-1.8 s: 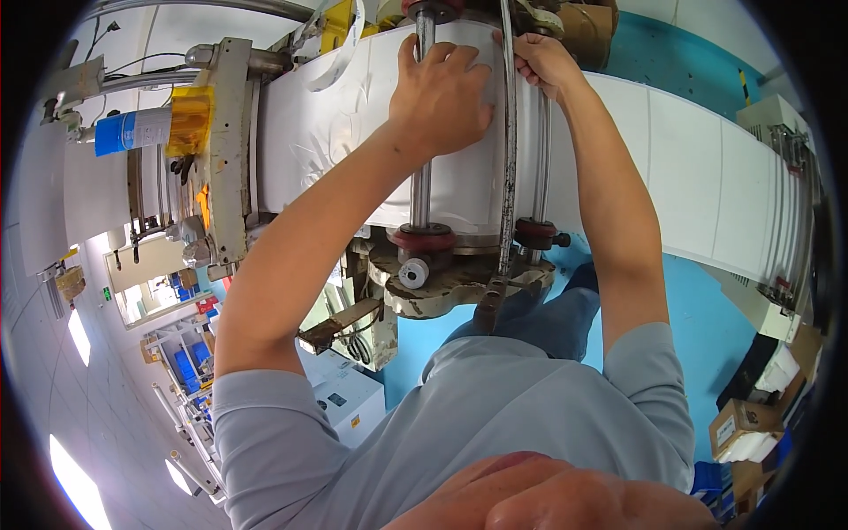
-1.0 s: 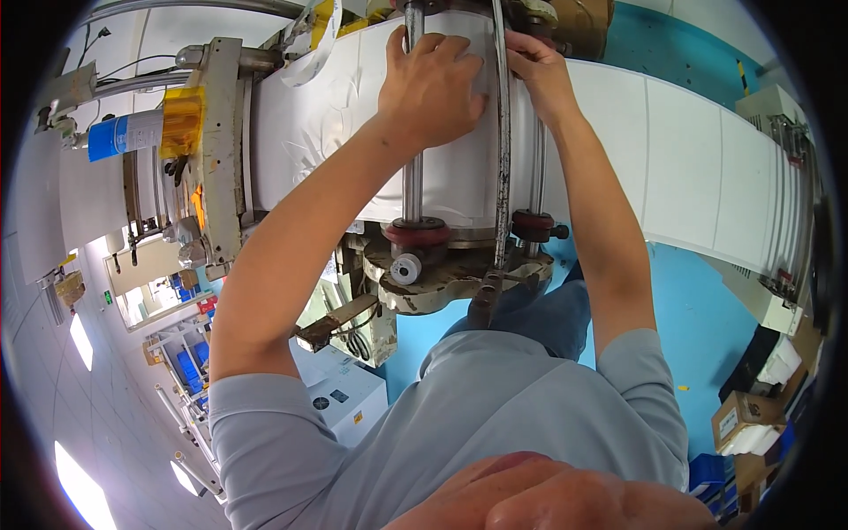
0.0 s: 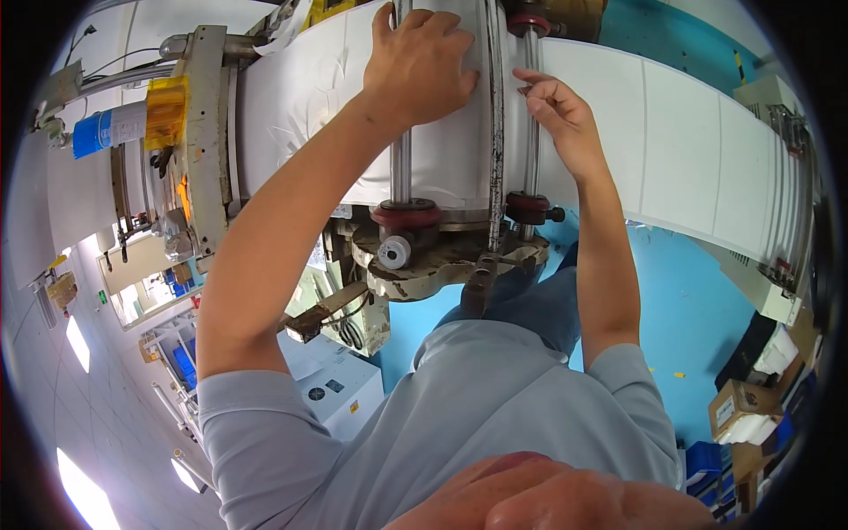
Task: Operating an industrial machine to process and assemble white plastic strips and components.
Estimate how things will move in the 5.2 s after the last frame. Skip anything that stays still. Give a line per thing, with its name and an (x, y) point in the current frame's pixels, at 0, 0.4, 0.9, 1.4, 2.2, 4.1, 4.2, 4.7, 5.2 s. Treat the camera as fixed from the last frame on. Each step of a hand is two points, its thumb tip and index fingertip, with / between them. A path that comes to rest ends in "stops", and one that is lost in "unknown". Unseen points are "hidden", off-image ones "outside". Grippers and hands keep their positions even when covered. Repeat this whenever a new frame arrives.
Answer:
left hand: (470, 63)/(467, 37) (464, 61)/(466, 43) (465, 61)/(467, 42) (464, 61)/(463, 45) (474, 74)/(474, 59) (443, 193)/(444, 174) (390, 175)/(394, 159) (381, 193)/(394, 173) (382, 195)/(390, 183)
right hand: (533, 96)/(528, 98) (556, 150)/(554, 152) (610, 223)/(604, 220) (522, 215)/(523, 173) (502, 216)/(504, 213) (528, 213)/(531, 211) (550, 207)/(552, 203) (485, 179)/(485, 181) (468, 176)/(469, 178)

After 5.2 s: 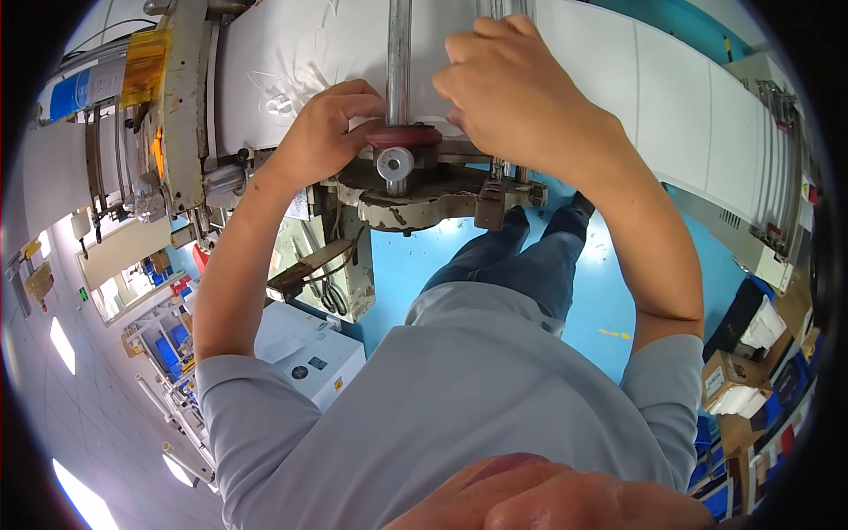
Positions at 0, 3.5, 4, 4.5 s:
tangled bunch of white plastic strips: (286, 85) (267, 96) (286, 157) (280, 226)
left hand: (373, 129)/(381, 117) (253, 150)/(248, 145) (244, 150)/(241, 147) (235, 206)/(237, 204)

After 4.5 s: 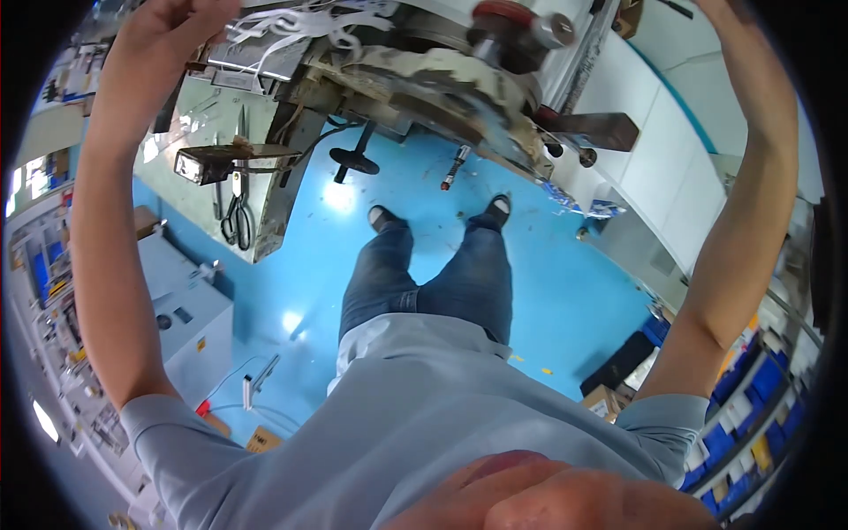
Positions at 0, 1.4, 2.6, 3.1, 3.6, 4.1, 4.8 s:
tangled bunch of white plastic strips: (302, 26) (312, 6) (275, 7) (274, 7) (261, 40) (249, 51) (245, 48)
left hand: (227, 3)/(226, 7) (273, 20)/(272, 17) (234, 36)/(233, 42) (233, 34)/(225, 43) (221, 60)/(219, 59) (203, 74)/(202, 65) (197, 77)/(200, 67)

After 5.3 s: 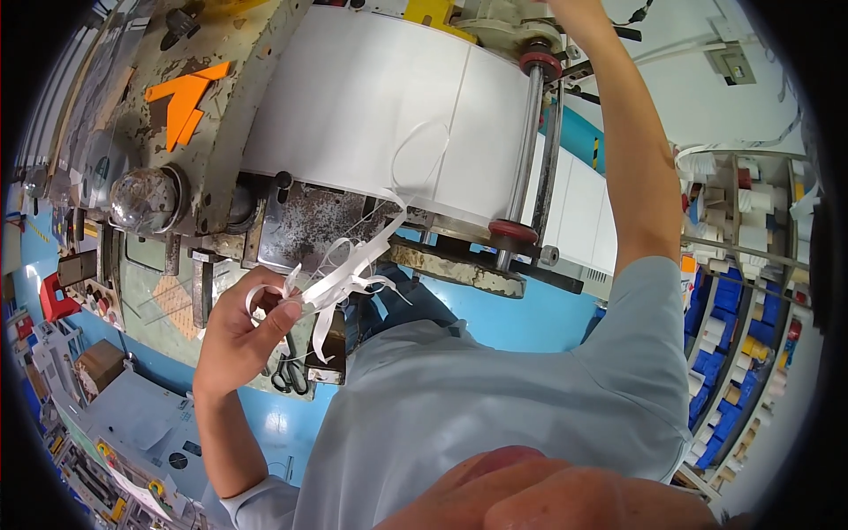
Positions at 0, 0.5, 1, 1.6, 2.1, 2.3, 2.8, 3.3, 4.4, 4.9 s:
tangled bunch of white plastic strips: (339, 278) (341, 274) (338, 281) (330, 271) (378, 226) (408, 191) (495, 155) (447, 230) (441, 41) (365, 190)
left hand: (295, 306)/(289, 299) (297, 303)/(290, 297) (296, 306)/(289, 298) (291, 302)/(285, 294) (366, 256)/(349, 213) (347, 302)/(335, 242) (141, 338)/(142, 339) (124, 308)/(121, 309) (402, 217)/(397, 227) (405, 180)/(388, 160)
right hand: outside (526, 52)/(521, 53) (459, 37)/(460, 30) (458, 25)/(458, 21) (413, 225)/(384, 195) (443, 180)/(412, 162) (487, 162)/(477, 131) (451, 223)/(440, 197) (462, 35)/(449, 21) (425, 188)/(403, 166)

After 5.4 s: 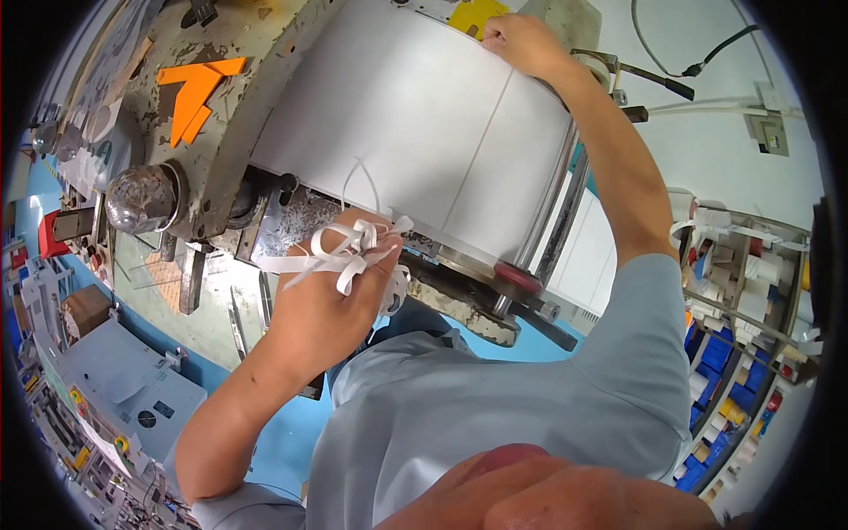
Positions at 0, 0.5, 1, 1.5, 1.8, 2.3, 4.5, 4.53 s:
tangled bunch of white plastic strips: (347, 254) (289, 254) (231, 296) (243, 369) (254, 373) (279, 357) (390, 150) (390, 152)
left hand: (391, 249)/(387, 243) (318, 234)/(318, 221) (219, 290)/(219, 253) (229, 379)/(217, 320) (243, 393)/(232, 329) (333, 362)/(304, 309) (416, 146)/(407, 129) (416, 149)/(409, 132)
right hand: (487, 45)/(489, 35) (465, 16)/(473, 25) outside/(506, 1) (482, 8)/(480, 22) (435, 19)/(435, 31) (451, 184)/(433, 160) (528, 50)/(526, 52) (519, 49)/(520, 51)

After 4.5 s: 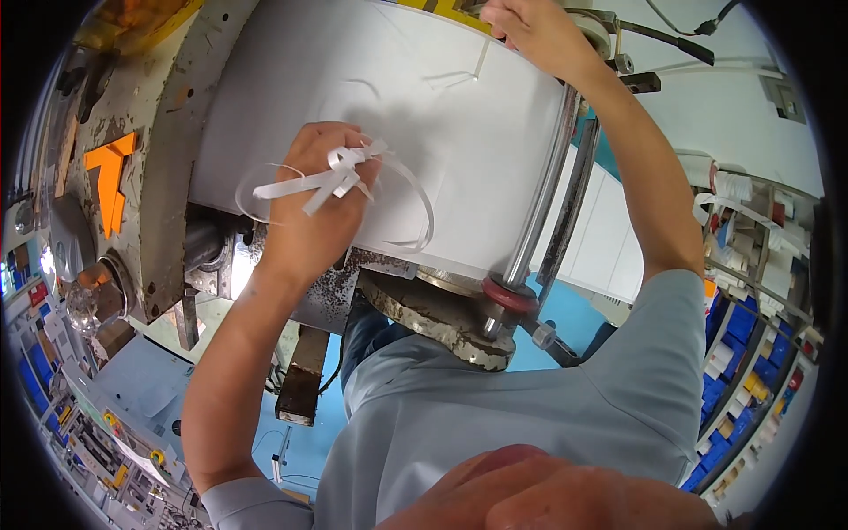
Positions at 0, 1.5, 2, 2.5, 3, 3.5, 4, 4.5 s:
tangled bunch of white plastic strips: (339, 172) (374, 199) stops
left hand: (369, 163)/(357, 144) (372, 192)/(371, 162) stops
right hand: (489, 14)/(493, 15) (460, 20)/(466, 16) (467, 11)/(474, 10) (469, 9)/(477, 7) (477, 22)/(480, 13) outside outside outside

